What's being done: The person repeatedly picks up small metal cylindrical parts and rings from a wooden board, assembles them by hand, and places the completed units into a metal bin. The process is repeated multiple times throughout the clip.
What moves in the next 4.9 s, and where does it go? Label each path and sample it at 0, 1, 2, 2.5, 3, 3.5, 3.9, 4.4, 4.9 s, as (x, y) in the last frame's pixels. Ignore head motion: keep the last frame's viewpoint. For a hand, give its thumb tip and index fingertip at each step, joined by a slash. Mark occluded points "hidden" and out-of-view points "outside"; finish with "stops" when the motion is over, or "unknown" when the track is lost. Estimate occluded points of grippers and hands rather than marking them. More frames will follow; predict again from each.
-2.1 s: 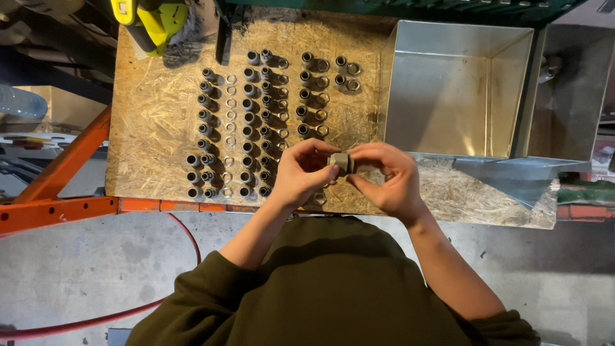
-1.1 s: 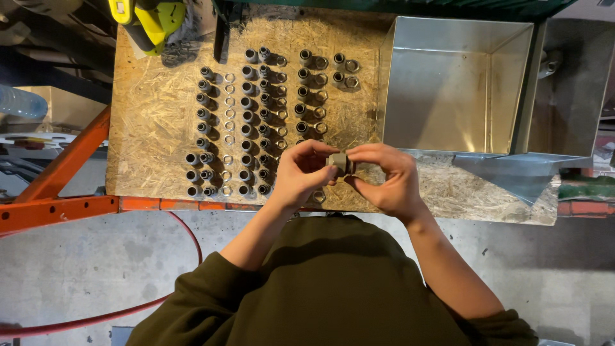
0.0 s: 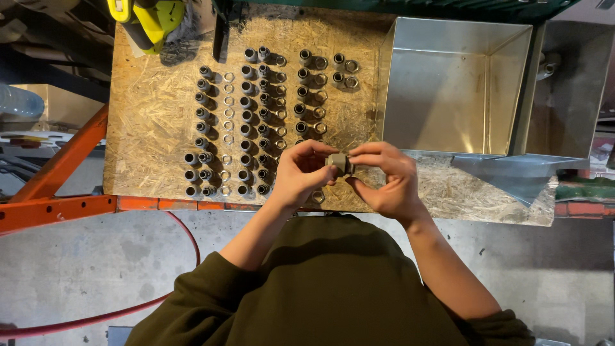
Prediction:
hex metal pipe fitting: (337, 164) (337, 164) (325, 141) (335, 103) (335, 104) (335, 97) stops
thin metal ring nut: (350, 165) (351, 164) (367, 141) (348, 106) (347, 105) (349, 100) stops
left hand: (336, 169)/(336, 154) (338, 169)/(337, 154) (334, 148)/(331, 130) (336, 110)/(331, 99) (337, 112)/(330, 101) (339, 112)/(332, 97) (365, 133)/(369, 122) stops
right hand: (342, 176)/(349, 156) (344, 174)/(349, 155) (356, 148)/(362, 133) (355, 115)/(350, 101) (358, 108)/(351, 101) (373, 116)/(374, 103) (506, 129)/(509, 122) (509, 86)/(505, 72) (503, 80)/(508, 64)

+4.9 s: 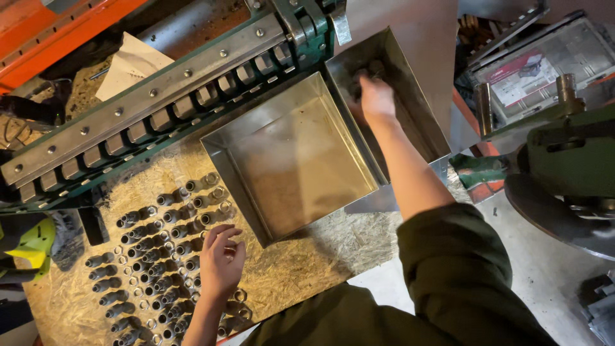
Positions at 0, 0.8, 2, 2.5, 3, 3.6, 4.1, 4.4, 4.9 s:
hex metal pipe fitting: (357, 88) (224, 266) (191, 329) (188, 336) (184, 333) (174, 344) (179, 335) stops
thin metal ring nut: hidden (234, 264) (201, 324) (194, 336) (184, 337) outside outside outside outside
left hand: (241, 243)/(242, 233) (221, 281)/(215, 257) (194, 338)/(187, 318) (195, 341)/(188, 317) (192, 330)/(189, 310) (192, 333)/(190, 313) (193, 325)/(190, 308) stops
right hand: (361, 97)/(355, 82) (236, 273)/(231, 242) (204, 340)/(199, 317) outside/(188, 327) outside/(180, 327) outside outside/(161, 344) outside/(166, 341) outside

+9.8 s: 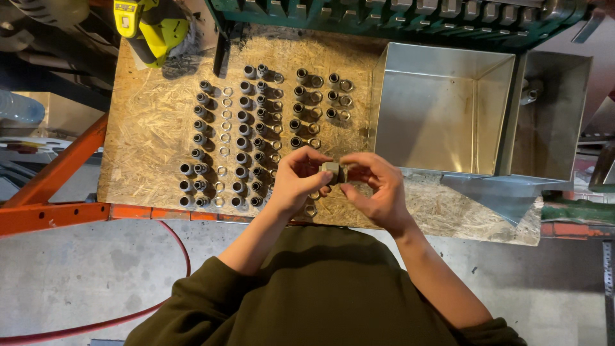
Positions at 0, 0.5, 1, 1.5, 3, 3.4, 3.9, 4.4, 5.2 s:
hex metal pipe fitting: (332, 173) (318, 157) (329, 136) (330, 134) stops
thin metal ring nut: (345, 173) (361, 161) (347, 139) (340, 135) stops
hex metal pipe fitting: hidden hidden hidden hidden (513, 102) (513, 92) (497, 125) (336, 167) (319, 184)
thin metal ring nut: hidden hidden hidden hidden hidden hidden hidden (345, 169) (330, 184)
left hand: (332, 175)/(330, 162) (328, 162)/(317, 144) (331, 144)/(327, 131) (331, 145)/(328, 132) (339, 174)/(341, 169) (325, 179)/(329, 174) (341, 176)/(342, 167) (334, 180)/(334, 160) (324, 192)/(322, 173)
right hand: (337, 184)/(342, 162) (350, 170)/(357, 155) (345, 148)/(346, 135) (354, 142)/(345, 137) (504, 115)/(520, 102) (506, 104)/(513, 99) (481, 129)/(508, 117) (337, 177)/(344, 159) (323, 197)/(327, 175)

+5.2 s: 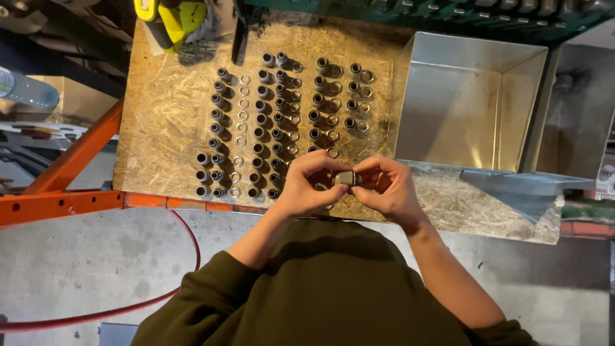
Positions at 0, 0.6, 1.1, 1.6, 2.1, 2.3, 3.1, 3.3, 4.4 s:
right hand: (348, 192)/(352, 170) (354, 191)/(358, 168) (352, 187)/(357, 167) (355, 186)/(358, 165) (355, 188)/(361, 171) (356, 188)/(359, 171) (356, 189)/(361, 175) (360, 188)/(365, 170) (357, 193)/(362, 173)

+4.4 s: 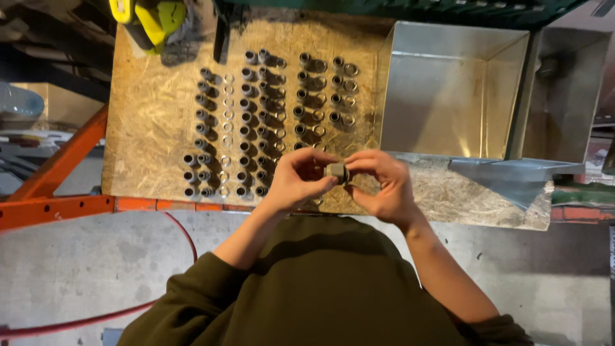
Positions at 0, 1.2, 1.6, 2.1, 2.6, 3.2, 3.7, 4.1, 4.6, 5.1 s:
hex metal pipe fitting: (335, 173) (333, 170) (332, 169) (331, 171) (332, 172) (332, 173) (332, 171) (331, 172) (327, 165) (326, 143)
thin metal ring nut: (346, 174) (344, 171) (345, 170) (343, 172) (344, 173) (344, 174) (345, 173) (345, 172) (357, 168) (350, 150)
left hand: (339, 184)/(337, 164) (336, 182)/(333, 163) (336, 182)/(332, 163) (333, 178)/(332, 163) (333, 179)/(332, 164) (333, 181)/(332, 164) (333, 180)/(332, 163) (331, 172)/(331, 162) (327, 166)/(327, 156) (332, 150)/(329, 136)
right hand: (341, 187)/(345, 165) (341, 183)/(345, 164) (337, 182)/(341, 162) (344, 182)/(339, 183) (343, 180)/(340, 177) (342, 180)/(339, 181) (338, 185)/(342, 165) (340, 183)/(346, 159) (348, 173)/(351, 161) (346, 151)/(350, 138)

